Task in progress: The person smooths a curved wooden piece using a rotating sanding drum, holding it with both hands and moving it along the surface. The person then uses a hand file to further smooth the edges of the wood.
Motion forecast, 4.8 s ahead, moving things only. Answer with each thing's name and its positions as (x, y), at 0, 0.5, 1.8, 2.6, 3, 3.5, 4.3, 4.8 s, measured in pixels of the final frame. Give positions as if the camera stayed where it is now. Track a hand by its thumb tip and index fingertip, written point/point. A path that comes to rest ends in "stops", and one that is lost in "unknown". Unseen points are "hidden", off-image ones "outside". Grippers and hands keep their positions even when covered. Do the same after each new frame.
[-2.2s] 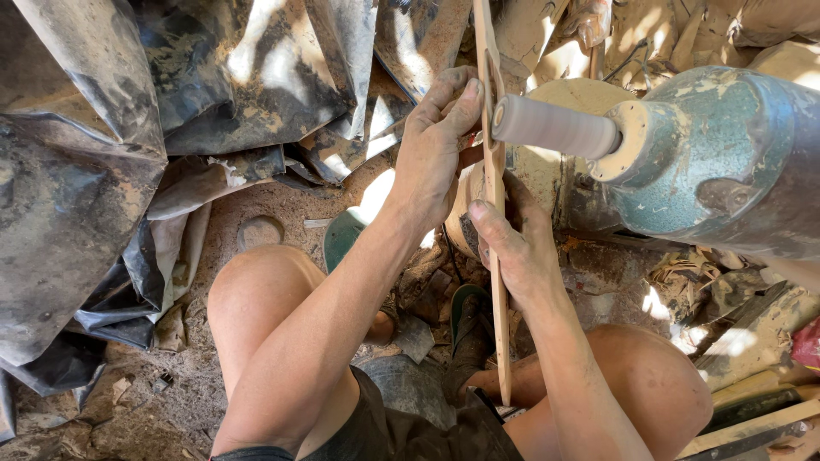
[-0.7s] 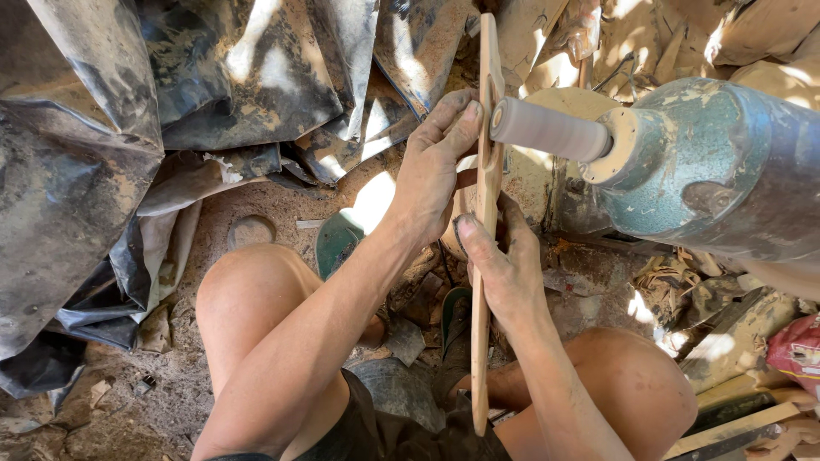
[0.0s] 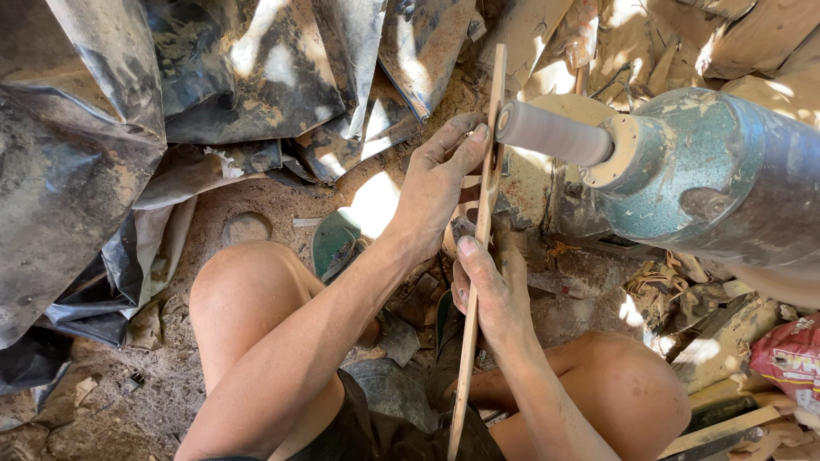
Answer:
curved wooden knife sheath: (482, 243) (478, 254) (413, 280) (425, 281) (421, 276) (422, 277) (463, 245) (470, 245)
left hand: (481, 133)/(491, 123) (477, 148)/(489, 140) (474, 138)/(491, 162) (474, 139)/(494, 170) (479, 131)/(504, 147) (484, 132)/(494, 159) (483, 99)/(501, 128) (481, 122)/(492, 128)
right hand: (466, 243)/(464, 227) (464, 253)/(464, 238) (511, 165)/(492, 143) (512, 167)/(493, 146) (519, 161)/(498, 142) (520, 159)/(500, 140) (514, 151)/(502, 129) (505, 166)/(496, 135)

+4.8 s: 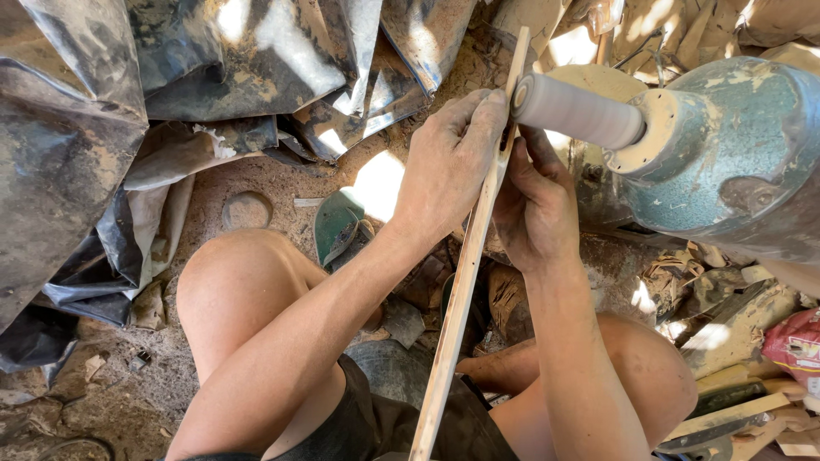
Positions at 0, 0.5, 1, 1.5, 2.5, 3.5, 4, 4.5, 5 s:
curved wooden knife sheath: (478, 233) (487, 207) (497, 185) (486, 224) (486, 245) (492, 168) (491, 195) (447, 224) (473, 222)
left hand: (493, 98)/(506, 105) (491, 70)/(513, 86) (480, 55)/(513, 72) (483, 92)/(521, 109) (477, 134)/(495, 154) (487, 59)/(503, 83) (486, 109)/(496, 133) (400, 138)/(428, 149) (502, 210)/(526, 194)
right hand: (519, 147)/(510, 112) (527, 132)/(514, 107) (531, 148)/(513, 123) (520, 186)/(533, 150) (516, 208)/(486, 196) (513, 143)/(482, 129) (508, 182)/(480, 172) (456, 217)/(463, 217) (609, 273)/(650, 206)

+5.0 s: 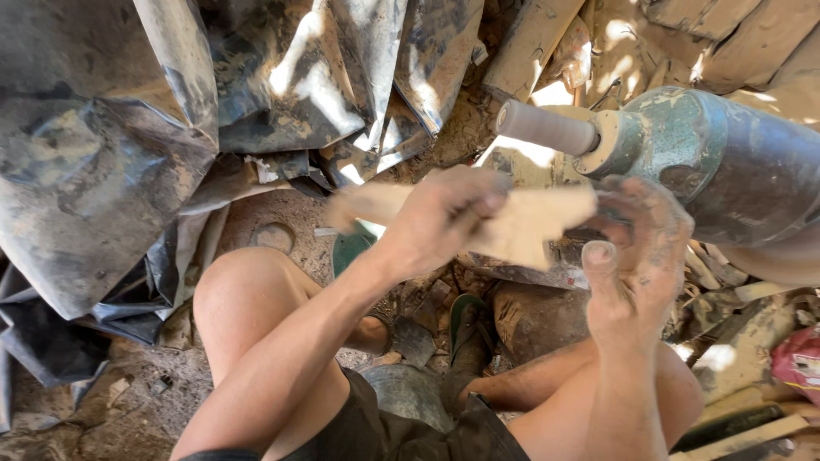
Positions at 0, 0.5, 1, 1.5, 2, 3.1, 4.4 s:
curved wooden knife sheath: (474, 218) (435, 135) (485, 112) (489, 73) (491, 78) (489, 90) (497, 92)
left hand: (496, 206)/(515, 194) (405, 129)/(407, 118) (458, 124)/(493, 166) (476, 67)/(475, 69) (479, 66)/(480, 61) (472, 77)/(501, 100) (470, 86)/(512, 102)
right hand: (579, 237)/(608, 192) (486, 224)/(463, 231) (497, 204)/(474, 220) (495, 169)/(480, 174) (493, 165)/(482, 168) (512, 156)/(492, 173) (525, 161)/(498, 178)

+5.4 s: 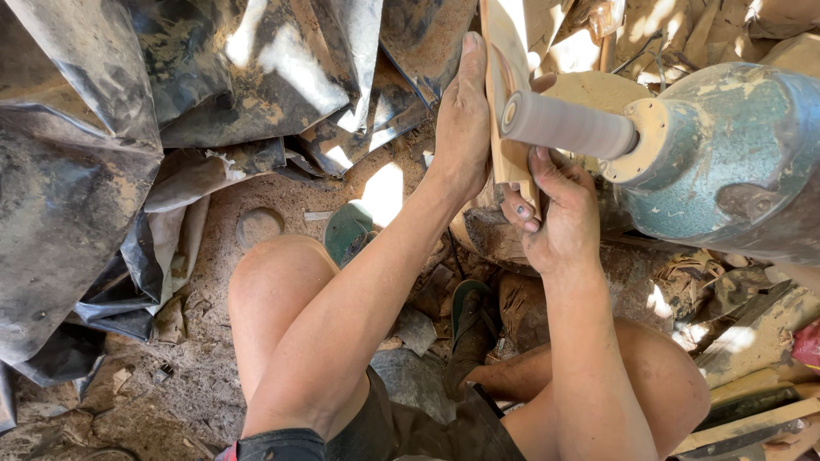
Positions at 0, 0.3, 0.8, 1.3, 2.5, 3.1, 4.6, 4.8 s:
curved wooden knife sheath: (507, 61) (509, 60) (521, 79) (510, 82) (514, 74) (510, 77) (506, 97) (511, 90)
left hand: (467, 50)/(516, 55) (467, 45)/(518, 57) (480, 88)/(531, 108) (489, 69)/(518, 99) (487, 67)/(525, 97) (493, 61)/(514, 82) (479, 95)/(520, 118) (476, 86)/(519, 107)
right hand: (545, 147)/(520, 151) (535, 154)/(507, 155) (530, 210)/(494, 214) (513, 202)/(482, 206) (521, 193)/(487, 196) (498, 195)/(482, 202) (499, 219)/(466, 217) (512, 206)/(481, 203)

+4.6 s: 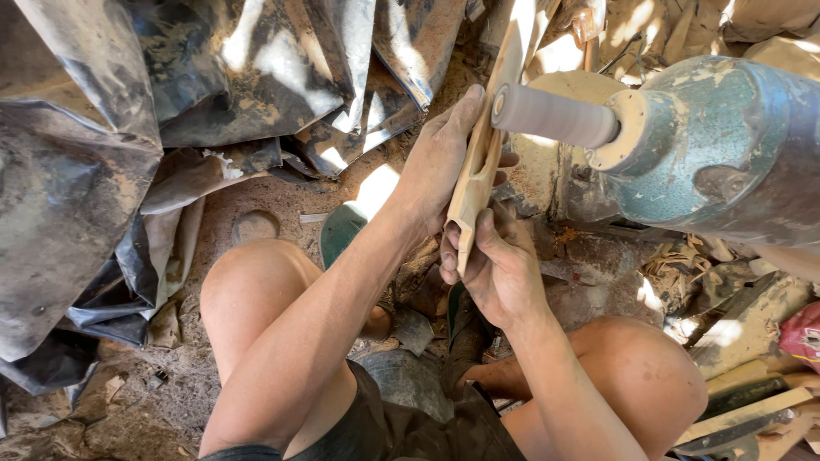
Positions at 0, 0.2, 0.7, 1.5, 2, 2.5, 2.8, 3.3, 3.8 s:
curved wooden knife sheath: (497, 92) (501, 86) (522, 74) (433, 119) (466, 144) (623, 266) (752, 453) outside outside
left hand: (471, 90)/(510, 114) (468, 83)/(509, 103) (476, 82)/(522, 101) (390, 118)/(422, 117) (448, 175)/(453, 173) (559, 326)/(572, 312) (719, 421)/(735, 359) (730, 371)/(748, 311) (817, 236)/outside
right hand: (493, 211)/(461, 210) (505, 197)/(475, 196) (498, 196)/(476, 189) (464, 275)/(460, 264) (483, 292)/(482, 279) (610, 357)/(605, 327) outside outside/(731, 397) (496, 448)/(483, 417)

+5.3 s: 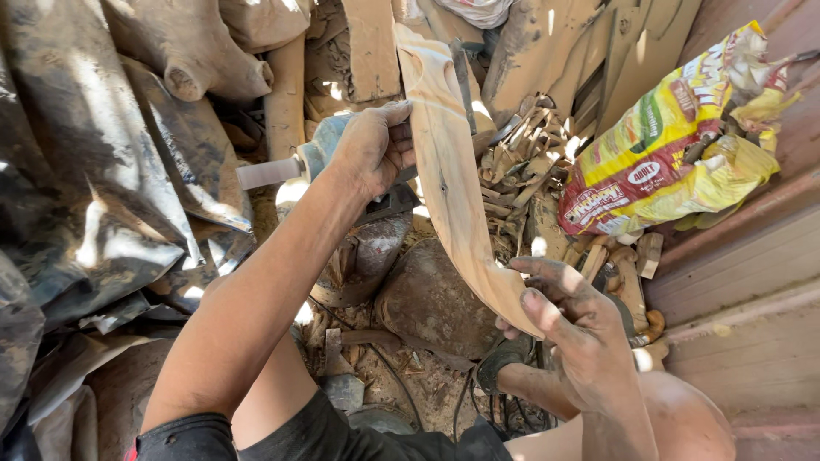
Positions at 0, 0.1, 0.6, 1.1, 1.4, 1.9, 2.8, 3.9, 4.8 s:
curved wooden knife sheath: (450, 186) (458, 190) (488, 158) (494, 188) (524, 264) (467, 294) (522, 280) (508, 284) (570, 292)
left hand: (406, 101)/(426, 106) (418, 104)/(437, 112) (475, 191)/(475, 183) (474, 280)/(482, 270) (462, 304)/(469, 297) (445, 330)/(446, 318) (470, 302)/(473, 296) (464, 301)/(467, 300) (557, 258)/(551, 266)
right hand: (530, 298)/(516, 269) (532, 308)/(520, 280) (479, 287)/(511, 240) (460, 309)/(495, 264) (504, 301)/(551, 270) (408, 261)/(415, 246) (557, 280)/(559, 273) (533, 283)/(540, 270) (555, 340)/(584, 335)

